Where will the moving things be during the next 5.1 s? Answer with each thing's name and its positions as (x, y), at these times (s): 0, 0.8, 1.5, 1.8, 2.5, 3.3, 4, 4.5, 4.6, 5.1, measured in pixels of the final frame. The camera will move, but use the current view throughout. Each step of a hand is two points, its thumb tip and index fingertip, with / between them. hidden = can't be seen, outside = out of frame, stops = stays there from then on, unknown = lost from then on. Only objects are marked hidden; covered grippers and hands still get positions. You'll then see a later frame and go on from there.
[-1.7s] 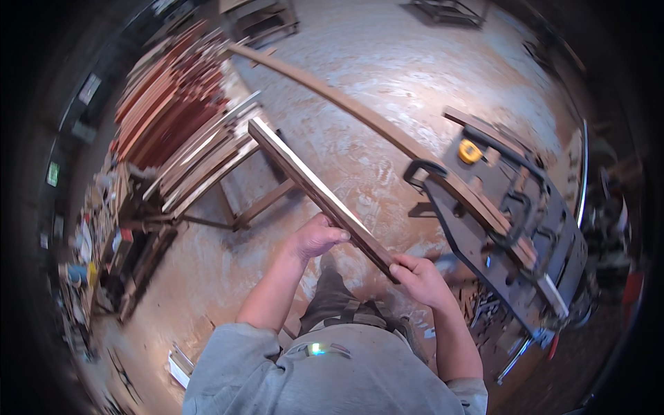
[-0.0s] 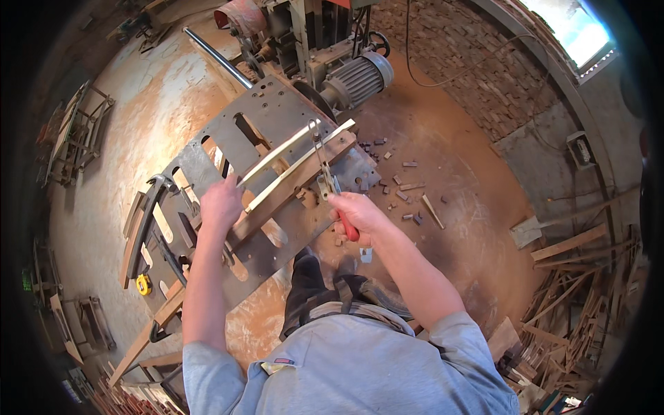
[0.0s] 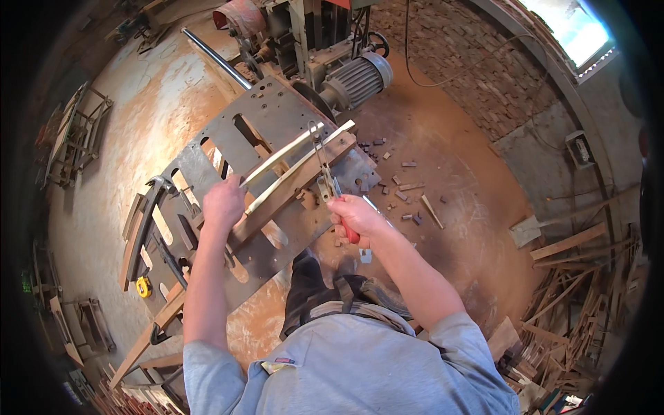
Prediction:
curved brown and cream wooden slat: (261, 169) (296, 166) (303, 164) (299, 163) (296, 163) (306, 164) (303, 160) (302, 156) stops
curved pale-edged wooden slat: (296, 166) (307, 168) (311, 167) (306, 168) (306, 167) (313, 169) (308, 166) (305, 162) stops
toggle clamp with red handle: (330, 189) (323, 176) (336, 174) (334, 178) (335, 175) (342, 182) (334, 187) (328, 185) stops
left hand: (242, 189)/(237, 184) (290, 173)/(287, 171) (286, 173)/(287, 173) (283, 173)/(283, 174) (304, 196)/(291, 170) (303, 198)/(292, 173) (300, 199)/(290, 173) (298, 196)/(286, 171) stops
right hand: (328, 202)/(329, 207) (346, 199)/(346, 204) (352, 215)/(360, 201) (343, 217)/(353, 199) (345, 206)/(348, 201) (361, 126)/(366, 120) (331, 220)/(341, 217) (326, 215)/(334, 215) (325, 215)/(333, 215) (326, 211)/(333, 208)

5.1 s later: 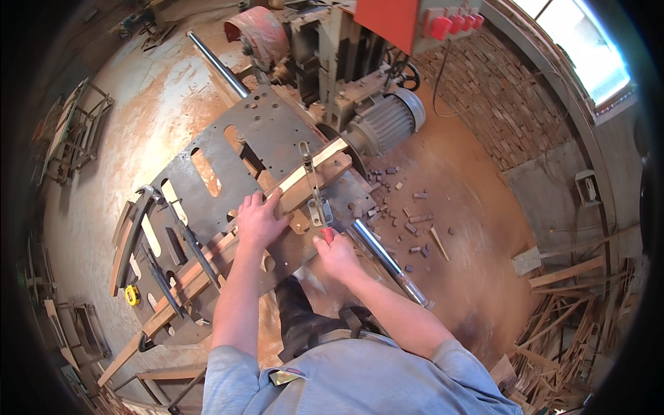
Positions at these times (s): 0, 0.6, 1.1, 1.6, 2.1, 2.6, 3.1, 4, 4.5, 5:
curved brown and cream wooden slat: (295, 175) (287, 177) (288, 176) (288, 172) (291, 174) (282, 172) (286, 168) (222, 250) (240, 375) outside
curved pale-edged wooden slat: (298, 179) (290, 181) (291, 180) (291, 177) (293, 178) (285, 176) (290, 172) (230, 253) (250, 367) (340, 412)
slotted metal sliding table with wooden fence: (233, 202) (228, 204) (228, 206) (226, 206) (228, 205) (220, 205) (226, 200) (234, 208) (259, 256) (352, 323)
toggle clamp with red handle: (319, 204) (324, 195) (328, 193) (320, 196) (321, 200) (317, 192) (316, 195) (323, 207) (361, 254) (436, 322)
left hand: (288, 217)/(278, 190) (290, 211)/(276, 183) (290, 210)/(277, 183) (287, 210)/(274, 184) (289, 213)/(275, 187) (286, 204)/(271, 180) (283, 175)/(278, 168) (217, 287)/(206, 258) (256, 398)/(232, 381) outside
right hand: (316, 238)/(324, 234) (323, 229)/(328, 232) (326, 225)/(333, 240) (317, 229)/(325, 234) (318, 234)/(323, 225) (318, 220)/(326, 220) (322, 216)/(327, 223) (322, 214)/(324, 224) (354, 269)/(357, 279) (437, 328)/(437, 333)

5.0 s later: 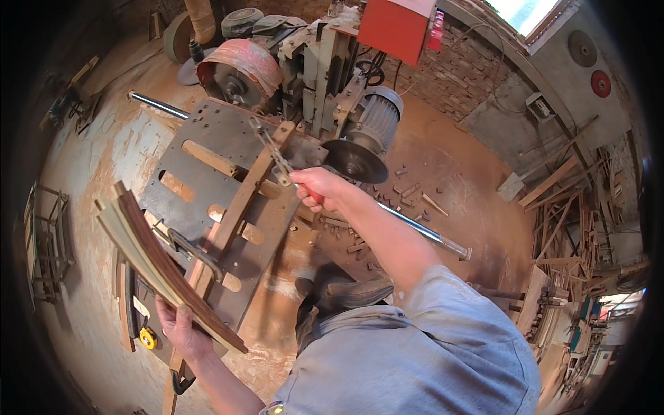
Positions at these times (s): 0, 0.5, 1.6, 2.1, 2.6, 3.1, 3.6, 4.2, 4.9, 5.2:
curved brown and cream wooden slat: (161, 278) (283, 291) (493, 256) (517, 260) (492, 273) (408, 313) (341, 247) (380, 227) (376, 243) (371, 246)
curved pale-edged wooden slat: (172, 270) (303, 288) (531, 340) (497, 402) hidden hidden hidden hidden hidden hidden
slotted metal sliding table with wooden fence: (218, 207) (281, 254) hidden hidden (339, 275) stops
toggle clamp with red handle: (282, 168) (370, 218) hidden hidden (430, 237) (430, 237) (430, 233) (433, 233) (444, 249) (444, 249)
left hand: (183, 306)/(166, 285) (317, 315)/(295, 297) (500, 296)/(496, 280) (529, 291)/(521, 274) (509, 286)/(506, 286) (411, 328)/(417, 311) (351, 259)/(339, 259) (380, 235)/(378, 236) (376, 264)/(371, 262) (336, 414)/(328, 411)
right hand: (290, 177)/(295, 184) (380, 230)/(384, 235) (521, 346)/(520, 348) (494, 399)/(493, 403) (504, 348)/(512, 336) (477, 323)/(478, 306) (451, 259)/(448, 243) (455, 258)/(447, 241) (471, 233)/(467, 207) (415, 326)/(399, 318)

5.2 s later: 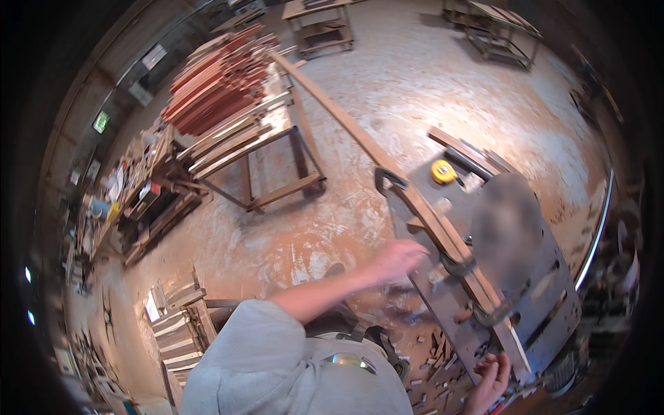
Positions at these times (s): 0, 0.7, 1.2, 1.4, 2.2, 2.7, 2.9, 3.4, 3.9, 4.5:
curved brown wooden slat with pale streak: hidden (232, 131) (232, 131) (232, 133) (233, 134) (284, 124) (312, 133) (422, 263) (530, 304) (540, 329)
left hand: (421, 257)/(425, 252) (247, 148)/(253, 156) (238, 137)/(238, 139) (240, 142)/(236, 134) (238, 132)/(238, 129) (276, 112)/(283, 112) (308, 122)/(310, 126) (377, 210)/(397, 199) (506, 271)/(497, 264) (533, 313)/(533, 302)
right hand: (494, 362)/(499, 351) (345, 212)/(351, 213) (331, 199)/(335, 201) (329, 196)/(334, 199) (329, 204)/(334, 205) (301, 177)/(321, 161) (325, 193)/(339, 184) (427, 327)/(443, 323) (497, 410)/outside (489, 401)/(487, 405)

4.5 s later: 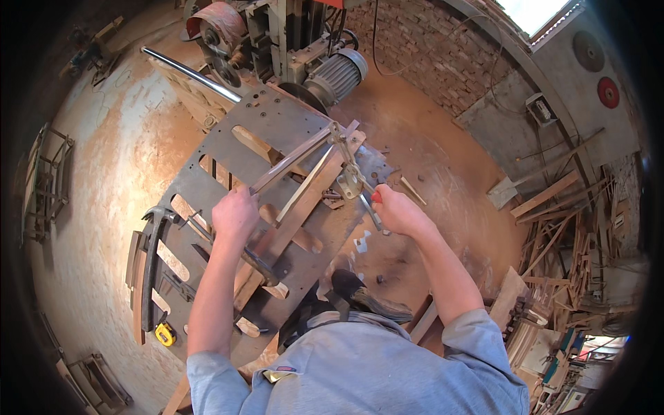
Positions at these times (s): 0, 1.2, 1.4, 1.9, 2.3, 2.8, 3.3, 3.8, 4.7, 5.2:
curved brown and cream wooden slat: (314, 173) (317, 179) (318, 180) (316, 176) (314, 175) (315, 167) (312, 165) (311, 166) (303, 167) (302, 167)
curved brown wooden slat with pale streak: (272, 175) (307, 176) (309, 176) (311, 170) (311, 169) (312, 162) (309, 161) (309, 161) (302, 163) (301, 165)
slotted metal sliding table with wooden fence: (254, 207) (254, 207) (254, 207) (254, 207) (254, 207) (249, 202) (244, 203) (239, 203) (245, 202) (244, 207)
toggle clamp with red handle: (353, 176) (357, 173) (357, 171) (351, 177) (349, 181) (345, 185) (342, 183) (341, 182) (338, 178) (340, 172)
left hand: (255, 196)/(244, 198) (298, 190)/(296, 187) (296, 191)/(295, 189) (290, 191)/(289, 189) (307, 200)/(288, 185) (309, 212)/(291, 183) (306, 210)/(289, 183) (305, 206)/(288, 180) (304, 202)/(287, 179) (306, 196)/(288, 174)
right hand: (375, 205)/(380, 200) (381, 207)/(384, 193) (379, 209)/(382, 194) (365, 210)/(370, 195) (359, 208)/(368, 201) (350, 209)/(358, 213) (349, 207)/(356, 213) (348, 204)/(354, 209) (345, 200)/(351, 202) (345, 194)/(350, 197)

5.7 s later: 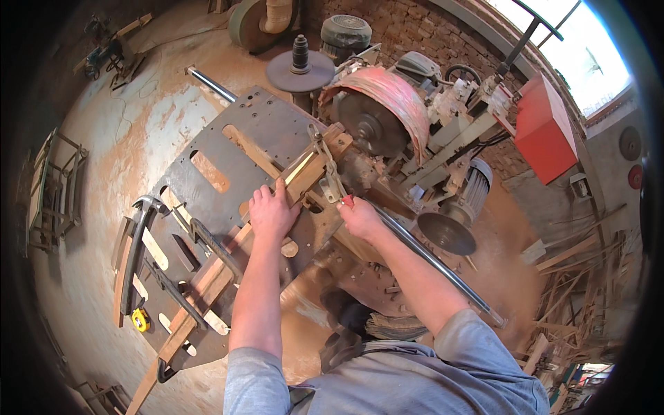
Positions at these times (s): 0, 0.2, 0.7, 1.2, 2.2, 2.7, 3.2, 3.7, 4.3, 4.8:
curved brown and cream wooden slat: (296, 174) (295, 173) (292, 175) (289, 174) (275, 151) (207, 215) (310, 368) (400, 399) (444, 404) (489, 400)
curved brown wooden slat with pale streak: (290, 170) (290, 169) (287, 170) (284, 169) (271, 145) (197, 211) (299, 374) (389, 406) (437, 411) (485, 404)
slotted metal sliding table with wooden fence: (237, 213) (235, 212) (235, 208) (233, 208) (237, 202) (241, 220) (277, 277) (350, 334) (416, 374) (482, 408)
toggle clamp with red handle: (334, 183) (332, 185) (333, 186) (330, 185) (333, 176) (346, 193) (395, 235) (462, 282) (498, 322) (525, 375)
left hand: (297, 205)/(279, 180) (294, 206)/(277, 179) (293, 209)/(275, 183) (291, 203)/(273, 181) (275, 161)/(269, 143) (190, 259)/(179, 239) (325, 398)/(302, 385) outside/(393, 408) outside/(436, 413) outside/(481, 407)
right hand: (338, 205)/(344, 212) (334, 205)/(341, 210) (333, 209)/(341, 215) (330, 206)/(339, 210) (343, 200)/(347, 207) (348, 200)/(353, 211) (393, 234)/(399, 246) (466, 280)/(467, 290) (498, 319)/(499, 326) (509, 398)/(514, 384)

